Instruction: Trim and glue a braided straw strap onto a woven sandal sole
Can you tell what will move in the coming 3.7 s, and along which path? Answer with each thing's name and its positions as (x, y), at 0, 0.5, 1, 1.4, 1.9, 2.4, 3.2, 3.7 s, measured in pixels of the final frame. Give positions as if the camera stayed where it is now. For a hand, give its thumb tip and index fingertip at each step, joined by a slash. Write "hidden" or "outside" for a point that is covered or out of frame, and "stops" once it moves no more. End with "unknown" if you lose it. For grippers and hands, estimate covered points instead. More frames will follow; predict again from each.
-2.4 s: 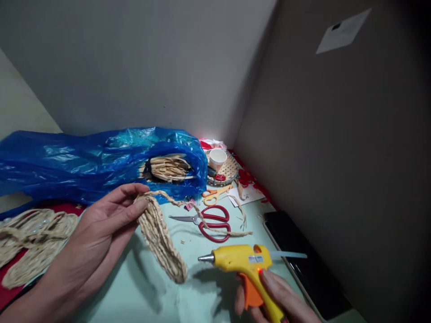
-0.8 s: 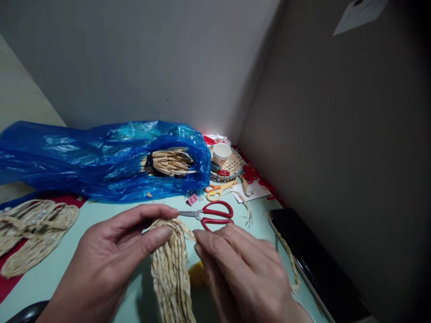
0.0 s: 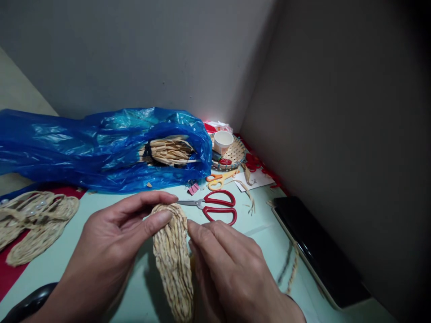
woven straw sandal sole: (173, 260) (173, 250) (170, 248) (174, 235) (177, 229) (152, 265) (148, 288) outside
braided straw strap: (187, 224) (186, 229) (184, 233) hidden hidden hidden (166, 263) (171, 271)
left hand: (175, 207)/(173, 199) (174, 205)/(170, 198) (175, 205)/(171, 199) (179, 204)/(173, 199) (173, 199)/(171, 201) (161, 253)/(167, 240) (151, 266)/(150, 264) (155, 296)/(153, 299)
right hand: (204, 252)/(183, 228) (194, 248)/(178, 232) (191, 257)/(182, 228) (171, 251)/(183, 242) (185, 245)/(185, 235) (170, 283)/(165, 258) (198, 259)/(175, 266) (187, 242)/(174, 252)

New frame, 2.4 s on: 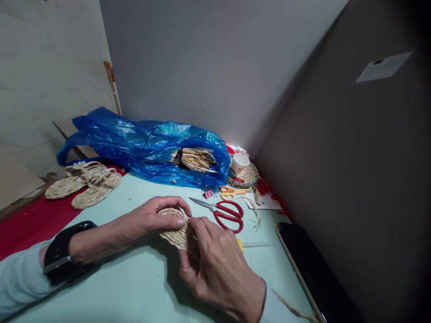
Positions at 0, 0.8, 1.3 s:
woven straw sandal sole: (178, 231) (174, 245) (174, 273)
left hand: (191, 219)/(192, 216) (179, 229)/(176, 230) (180, 249)/(177, 253)
right hand: (186, 252)/(184, 234) (213, 237)/(195, 237) (205, 225)/(194, 228)

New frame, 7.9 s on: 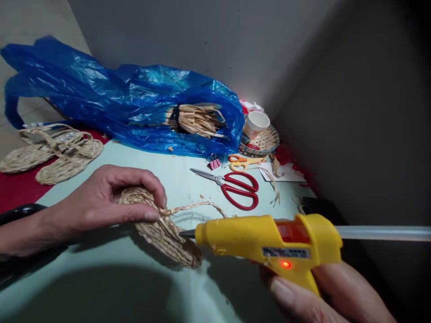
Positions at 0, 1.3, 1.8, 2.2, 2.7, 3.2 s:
left hand: (159, 207)/(155, 208) (156, 204)/(152, 206) (152, 203)/(154, 204) (153, 201)/(154, 203) (152, 199)/(153, 201) (149, 200)/(148, 201)

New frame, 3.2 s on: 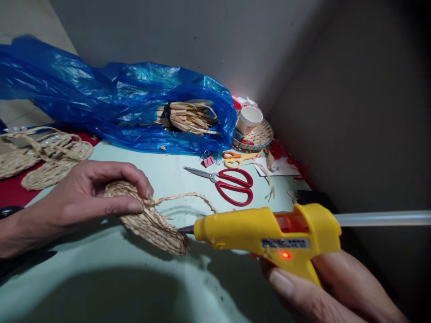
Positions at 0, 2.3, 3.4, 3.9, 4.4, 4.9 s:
woven straw sandal sole: (148, 220) (150, 222) (151, 223) (163, 241) stops
yellow hot glue gun: (277, 236) (276, 235) (203, 264) (220, 282) stops
braided straw strap: (183, 195) (184, 196) (193, 201) (191, 211) stops
left hand: (141, 199)/(140, 199) (141, 200)/(140, 199) (147, 200)/(148, 201) (157, 214)/(156, 217) (160, 215)/(156, 217) (162, 218)/(158, 219)
right hand: (266, 270)/(266, 268) (261, 267)/(282, 294) (224, 268)/(244, 306) (207, 240)/(200, 248) (200, 240)/(193, 251) (199, 246)/(196, 257)

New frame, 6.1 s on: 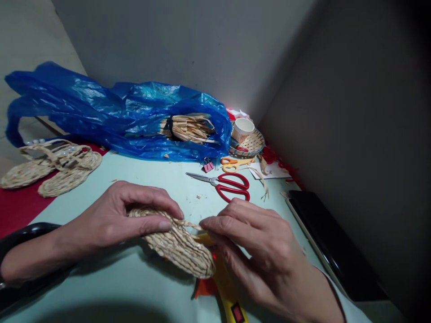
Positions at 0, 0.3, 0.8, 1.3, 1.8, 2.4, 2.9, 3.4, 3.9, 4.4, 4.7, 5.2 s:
woven straw sandal sole: (172, 242) (173, 240) (173, 240) (171, 237) (172, 232) (173, 225) (174, 218) (178, 217) (193, 230) (197, 229) (194, 233) (199, 227)
braided straw strap: (192, 225) (194, 230) (192, 232) (190, 230) (191, 224) (192, 218) (192, 211) (194, 206) (202, 215) hidden hidden hidden
left hand: (173, 220)/(180, 224) (173, 218)/(182, 221) (175, 218)/(184, 225) (175, 215)/(181, 225) (169, 211)/(175, 217) (168, 211)/(173, 214) (170, 204)/(175, 205) (171, 196)/(178, 199) (189, 219)/(200, 221) (197, 219)/(197, 230) (203, 221)/(199, 236) (219, 216)/(209, 227)
right hand: (220, 236)/(202, 238) (224, 241)/(203, 248) (218, 254)/(207, 260) (211, 259)/(204, 261) (215, 243)/(198, 242) (220, 234)/(199, 238) (195, 253)/(196, 232) (201, 238)/(203, 228) (207, 247)/(206, 235) (205, 245)/(207, 233) (202, 246)/(203, 230) (209, 230)/(208, 191)

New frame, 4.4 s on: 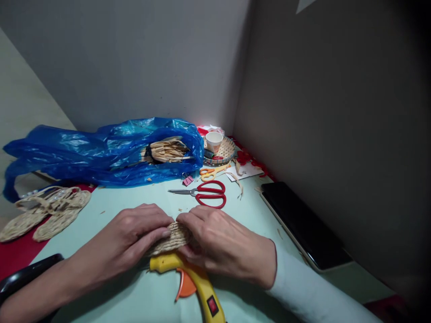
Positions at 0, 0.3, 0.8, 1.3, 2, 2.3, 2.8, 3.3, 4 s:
woven straw sandal sole: (172, 238) (167, 241) (167, 233) (157, 232) (168, 222) (171, 224) (176, 219) (182, 209) (184, 201)
braided straw strap: hidden hidden hidden (182, 210) (189, 196) (190, 200) (196, 184) (198, 183) (198, 182)
left hand: (169, 228)/(174, 239) (173, 228)/(173, 243) (180, 220)/(178, 232) (174, 213)/(172, 223) (183, 199)/(182, 206) (188, 204)/(190, 204) (199, 181)/(196, 187) (201, 169)/(195, 176) (199, 169)/(195, 175)
right hand: (180, 250)/(183, 239) (176, 251)/(178, 237) (178, 235)/(173, 202) (178, 227)/(182, 217) (189, 208)/(182, 205) (194, 210)/(182, 204) (203, 196)/(186, 179) (200, 194)/(190, 200) (195, 202)/(184, 188)

